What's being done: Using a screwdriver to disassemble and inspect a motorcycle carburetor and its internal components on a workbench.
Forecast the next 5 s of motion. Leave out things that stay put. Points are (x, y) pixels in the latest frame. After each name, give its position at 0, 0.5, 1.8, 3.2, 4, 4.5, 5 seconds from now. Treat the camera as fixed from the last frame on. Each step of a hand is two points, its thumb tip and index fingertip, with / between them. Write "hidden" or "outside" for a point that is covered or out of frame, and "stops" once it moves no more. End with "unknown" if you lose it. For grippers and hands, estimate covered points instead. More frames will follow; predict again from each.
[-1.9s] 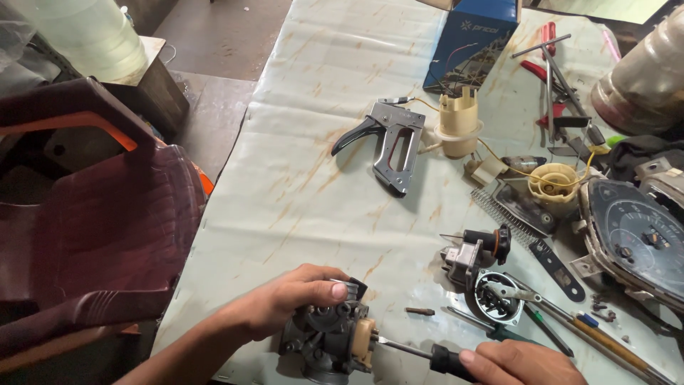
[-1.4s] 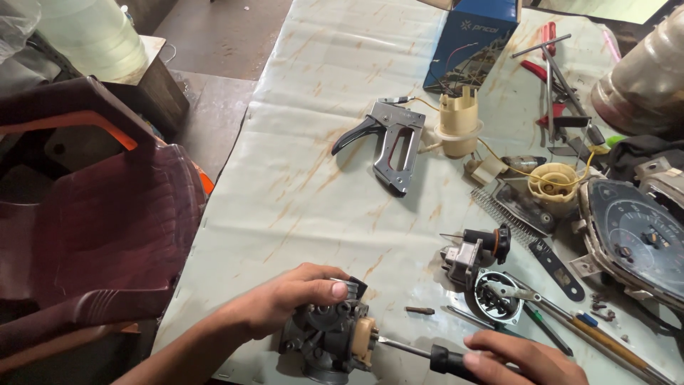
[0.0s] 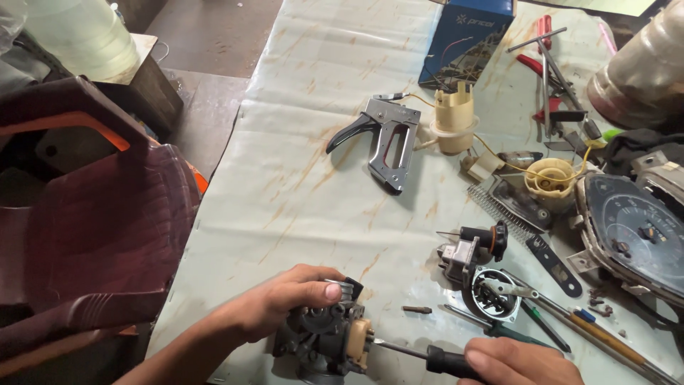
grey metal carburetor body: (318, 336) (318, 335) (338, 353) (325, 313) (351, 342) (350, 343) (347, 347)
black-handled flat screwdriver: (436, 359) (436, 355) (422, 349) (426, 357) (478, 346) (463, 346) (453, 339)
tan plastic carburetor float: (358, 341) (358, 340) (378, 361) (363, 313) (395, 341) (392, 348) (392, 355)
small brass carburetor jet: (370, 339) (370, 339) (388, 355) (426, 330) stops
left hand: (332, 290)/(350, 296) (331, 288)/(349, 295) (356, 323)/(358, 309) (336, 365)/(333, 252) (354, 364)/(365, 378) (352, 369)/(360, 376) (356, 374)/(357, 383)
right hand: (471, 374)/(474, 347) (471, 368)/(467, 331) (407, 367)/(400, 358) outside/(437, 352) (478, 373)/(497, 348) (473, 372)/(481, 347) (465, 363)/(469, 341)

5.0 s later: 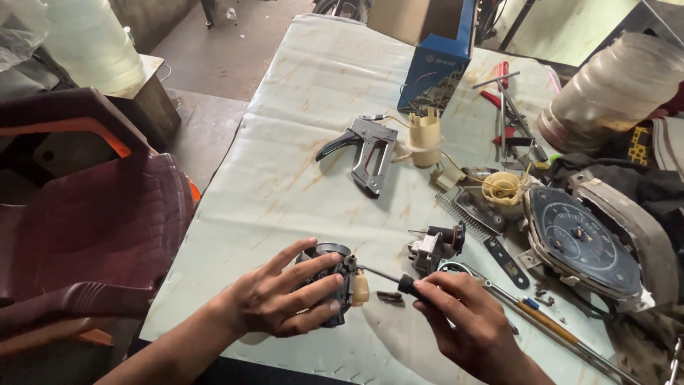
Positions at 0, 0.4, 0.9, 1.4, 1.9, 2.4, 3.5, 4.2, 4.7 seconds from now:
grey metal carburetor body: (326, 282) (327, 282) (327, 282) (328, 282) (329, 281) (331, 280) (310, 261) (349, 304) (348, 304)
black-handled flat screwdriver: (408, 284) (415, 284) (417, 285) (426, 286) (412, 284) (415, 283) (390, 319) hidden hidden
tan plastic carburetor float: (360, 289) (362, 288) (363, 288) (363, 288) (365, 287) (366, 286) (338, 253) (377, 302) (375, 303)
left hand: (331, 308)/(332, 303) (332, 307)/(335, 302) (334, 309)/(337, 304) (336, 309)/(338, 304) (337, 309)/(340, 304) (339, 310)/(341, 305) (338, 310)/(291, 227) (367, 362)/(338, 278) (363, 362)/(335, 280)
right hand: (418, 305)/(419, 282) (420, 303)/(423, 281) (421, 302)/(425, 284) (432, 298)/(439, 282) (425, 300)/(430, 279) (425, 301)/(425, 277) (402, 329)/(397, 314) (391, 310)/(387, 300) (389, 315)/(384, 313)

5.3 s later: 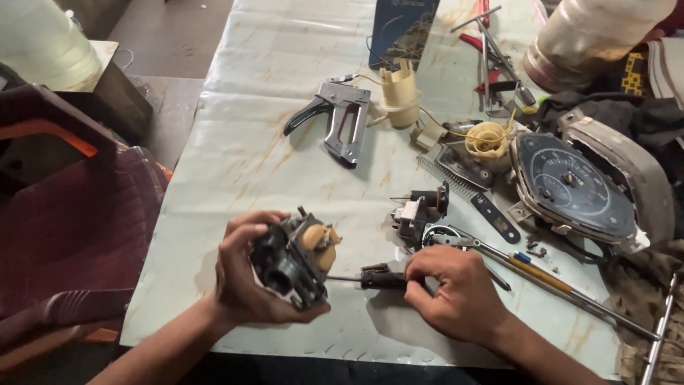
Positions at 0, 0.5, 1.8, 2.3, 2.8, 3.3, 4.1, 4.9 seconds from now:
grey metal carburetor body: (289, 260) (280, 243) (307, 277) (302, 256) (286, 261) (285, 265) (292, 248) (303, 253)
black-handled flat screwdriver: (374, 280) (328, 351) stops
tan plastic carburetor float: (320, 246) (310, 229) (347, 279) (384, 281) (397, 287) stops
left hand: (328, 308)/(262, 232) (309, 282)/(262, 197) (315, 324)/(316, 220) (296, 299)/(295, 199) (271, 306)/(273, 193) (273, 315)/(273, 200) (297, 292)/(278, 228) (293, 314)/(283, 224)
right hand: (413, 280)/(416, 276) (397, 303)/(397, 298) (351, 304)/(361, 250) (392, 303)/(381, 256) (405, 311)/(389, 265) (393, 338)/(391, 324) (376, 354)/(373, 347) (373, 357)/(371, 350)

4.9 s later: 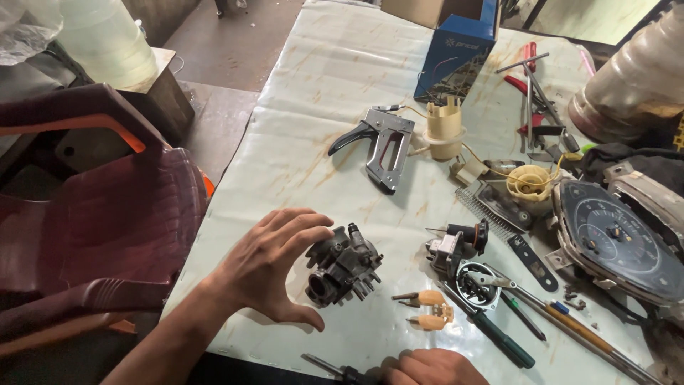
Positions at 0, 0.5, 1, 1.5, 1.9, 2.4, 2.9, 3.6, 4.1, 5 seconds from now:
grey metal carburetor body: (342, 264) (343, 263) (340, 263) (335, 256) (335, 257) (324, 274) (325, 286) (324, 288) (320, 290) (328, 279)
black-handled flat screwdriver: (351, 375) (351, 375) (351, 375) (351, 375) (351, 375) (354, 378) (402, 345) (387, 338) (321, 334) (355, 288)
left hand: (325, 324)/(327, 234) (331, 307)/(325, 229) (328, 298)/(319, 237) (330, 297)/(303, 242) (324, 306)/(306, 222) (298, 303)/(334, 230) (308, 326)/(350, 251) (307, 326)/(347, 251) (299, 327)/(341, 254) (307, 315)/(346, 245)
right hand: (395, 379)/(394, 372) (394, 377)/(385, 368) (398, 375)/(383, 365) (397, 373)/(389, 361) (400, 373)/(396, 363) (415, 370)/(409, 364) (451, 358)/(448, 334) (456, 331)/(469, 303) (403, 312)/(418, 293) (381, 308)/(400, 285)

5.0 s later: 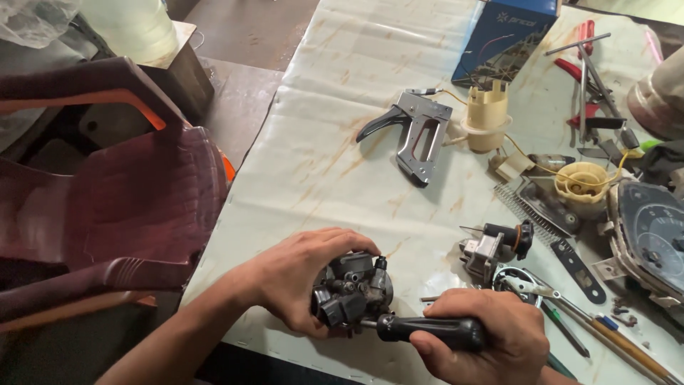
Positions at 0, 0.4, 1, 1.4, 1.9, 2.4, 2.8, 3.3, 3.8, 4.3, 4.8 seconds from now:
black-handled flat screwdriver: (398, 328) (388, 341) (387, 344) (389, 341) (396, 338) (392, 341) (394, 343) (396, 342) (397, 335) (397, 337) (398, 340)
right hand: (414, 331)/(436, 306) (397, 363)/(427, 328) (405, 374)/(418, 339) (416, 368)/(418, 336) (425, 365)/(425, 333) (410, 364)/(422, 341) (438, 365)/(422, 341) (412, 365)/(421, 342) (419, 350)/(433, 333) (417, 353)/(433, 338) (424, 359)/(423, 335)

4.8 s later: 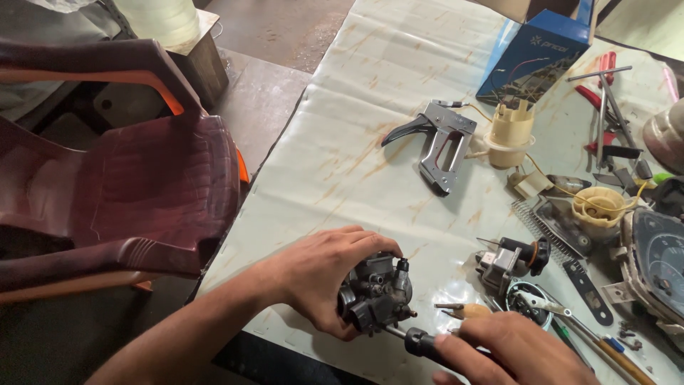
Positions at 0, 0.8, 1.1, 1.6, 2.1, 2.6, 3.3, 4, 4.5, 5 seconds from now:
right hand: (441, 363)/(445, 339) (446, 372)/(447, 340) (435, 364)/(446, 347) (438, 368)/(444, 346) (435, 374)/(444, 350) (434, 364)/(446, 344) (438, 361)/(451, 346) (448, 372)/(445, 346) (449, 375)/(445, 354) (444, 371)/(446, 343)

